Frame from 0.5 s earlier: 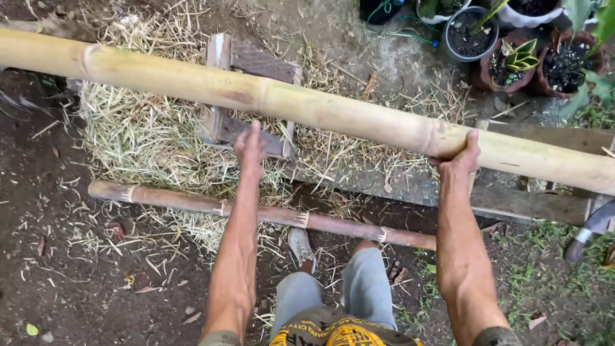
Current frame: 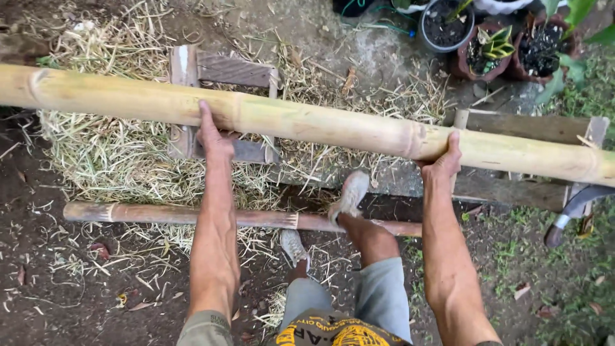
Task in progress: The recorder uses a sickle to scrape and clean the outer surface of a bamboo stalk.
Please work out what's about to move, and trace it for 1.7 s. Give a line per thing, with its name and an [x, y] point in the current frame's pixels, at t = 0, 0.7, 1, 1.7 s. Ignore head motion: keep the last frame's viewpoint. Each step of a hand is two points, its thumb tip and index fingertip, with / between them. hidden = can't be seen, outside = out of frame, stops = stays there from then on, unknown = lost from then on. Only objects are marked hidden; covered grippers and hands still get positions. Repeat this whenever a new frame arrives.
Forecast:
thick pale yellow bamboo stalk: [351, 130] [355, 153] [366, 153] [416, 240]
left hand: [205, 104]/[208, 111] [212, 121]/[212, 123] [216, 135]/[219, 133] [257, 243]/[254, 239]
right hand: [455, 136]/[449, 143] [463, 154]/[462, 158] [481, 154]/[479, 155] [532, 228]/[523, 223]

